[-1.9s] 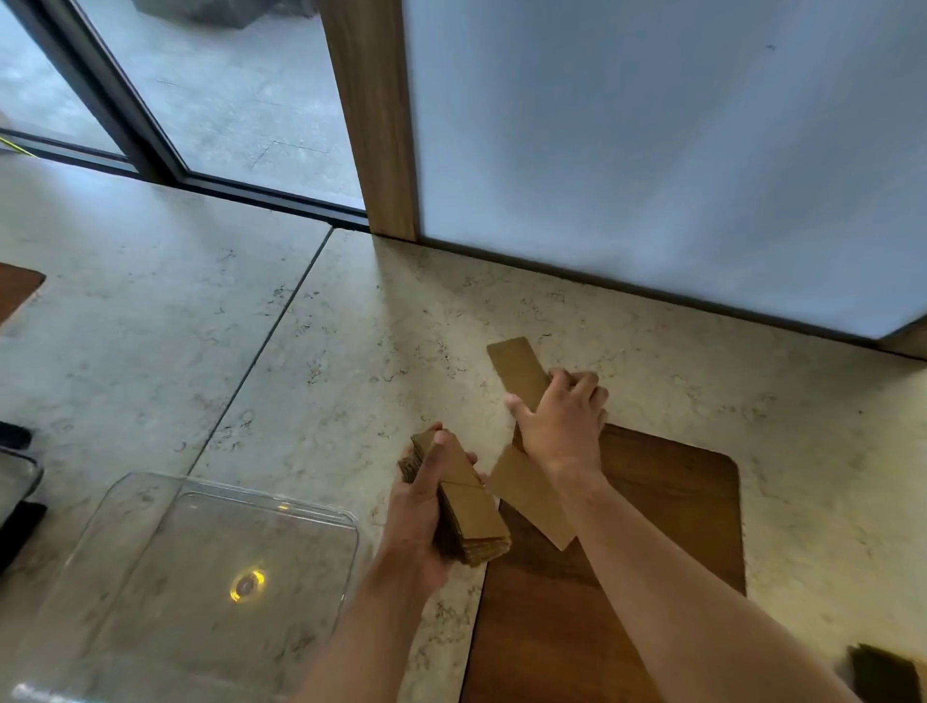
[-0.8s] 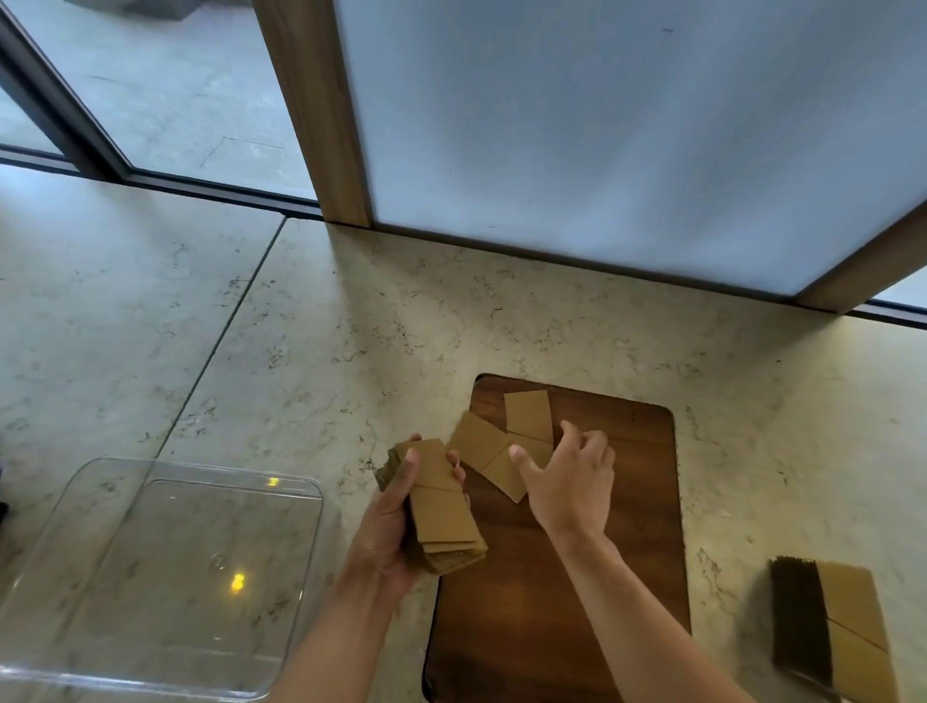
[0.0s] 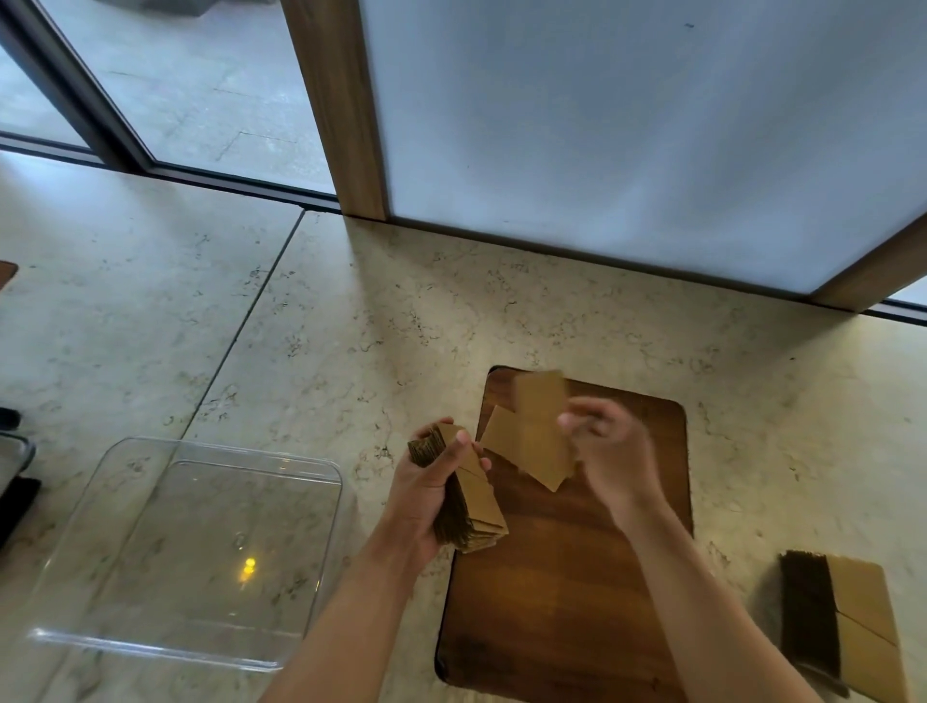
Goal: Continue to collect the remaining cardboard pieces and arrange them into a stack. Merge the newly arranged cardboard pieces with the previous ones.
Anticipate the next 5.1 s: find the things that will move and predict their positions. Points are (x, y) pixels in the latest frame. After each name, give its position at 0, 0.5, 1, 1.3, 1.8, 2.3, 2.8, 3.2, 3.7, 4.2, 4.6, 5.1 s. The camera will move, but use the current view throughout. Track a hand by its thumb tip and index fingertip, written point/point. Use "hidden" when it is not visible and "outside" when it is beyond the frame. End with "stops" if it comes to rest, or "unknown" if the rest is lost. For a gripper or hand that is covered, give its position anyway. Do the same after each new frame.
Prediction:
stack of brown cardboard sleeves: (463, 490) (449, 490) (448, 491) (446, 485) (460, 497) (486, 467) (552, 443) (555, 450) (560, 451) (616, 447) outside (925, 639)
flat brown cardboard sleeve: (542, 420) (493, 449) hidden hidden hidden hidden hidden hidden hidden hidden hidden hidden
flat brown cardboard sleeve: (507, 439) (507, 434) (507, 430) (530, 442) (490, 462) hidden hidden hidden hidden hidden hidden hidden
left hand: (472, 439)/(458, 425) (452, 434)/(447, 408) (458, 461)/(449, 422) (450, 449)/(439, 419) (480, 450)/(462, 414) (508, 458)/(485, 405) (529, 418)/(518, 398) (515, 416)/(518, 397) (525, 421)/(536, 410) (513, 418)/(517, 395) (800, 581)/(763, 522) outside/(839, 535)
right hand: (562, 413)/(566, 401) (510, 436)/(512, 424) (497, 442)/(506, 440) (541, 450)/(560, 435) (510, 460)/(518, 444) (492, 501)/(478, 484) (562, 449)/(591, 403) (596, 424)/(585, 405) (560, 461)/(563, 424) (608, 465)/(618, 433) outside outside/(903, 623)

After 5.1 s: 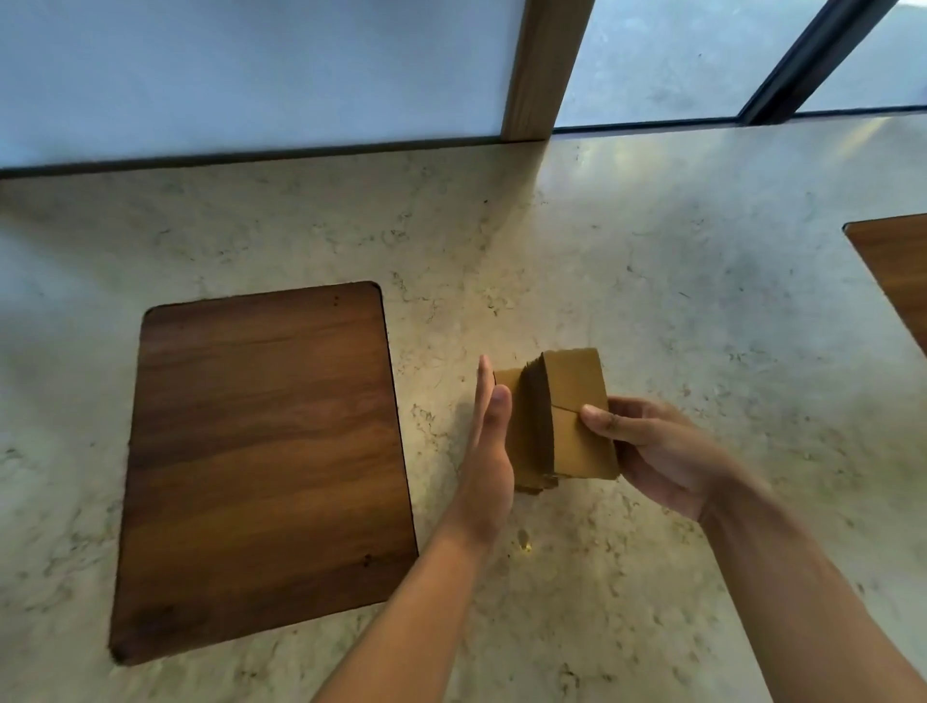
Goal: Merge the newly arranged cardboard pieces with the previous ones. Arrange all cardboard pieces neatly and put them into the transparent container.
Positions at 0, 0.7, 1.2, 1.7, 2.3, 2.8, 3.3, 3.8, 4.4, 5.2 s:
stack of brown cardboard sleeves: (571, 415) (534, 417) (529, 418) (535, 436) (288, 431) (209, 461) (257, 452) (251, 454) (260, 446) (233, 453)
left hand: (516, 384)/(491, 351) (508, 378)/(475, 350) (485, 349)/(536, 388) (498, 382)/(522, 405) (229, 468)/(303, 427) (173, 460)/(154, 400) (211, 417)/(204, 396) (203, 423)/(212, 397) (221, 485)/(226, 392) (272, 511)/(222, 400)
right hand: (585, 417)/(566, 409) (559, 385)/(536, 400) (526, 394)/(533, 410) (512, 416)/(500, 434) (265, 501)/(304, 361) (224, 523)/(203, 381) (251, 443)/(306, 354) (239, 454)/(298, 358) (294, 500)/(289, 368) (248, 508)/(223, 383)

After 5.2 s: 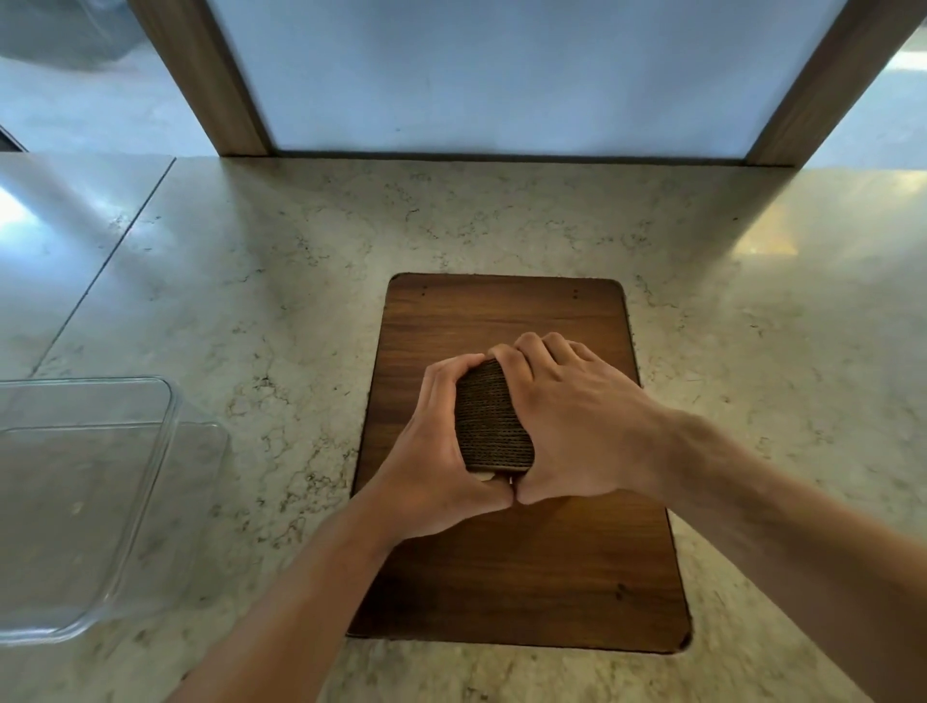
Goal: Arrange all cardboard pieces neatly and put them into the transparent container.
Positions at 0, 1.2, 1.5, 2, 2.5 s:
stack of brown cardboard sleeves: (492, 420) outside outside outside outside
left hand: (526, 497)/(494, 359) outside outside outside outside
right hand: (498, 486)/(488, 345) outside outside outside outside

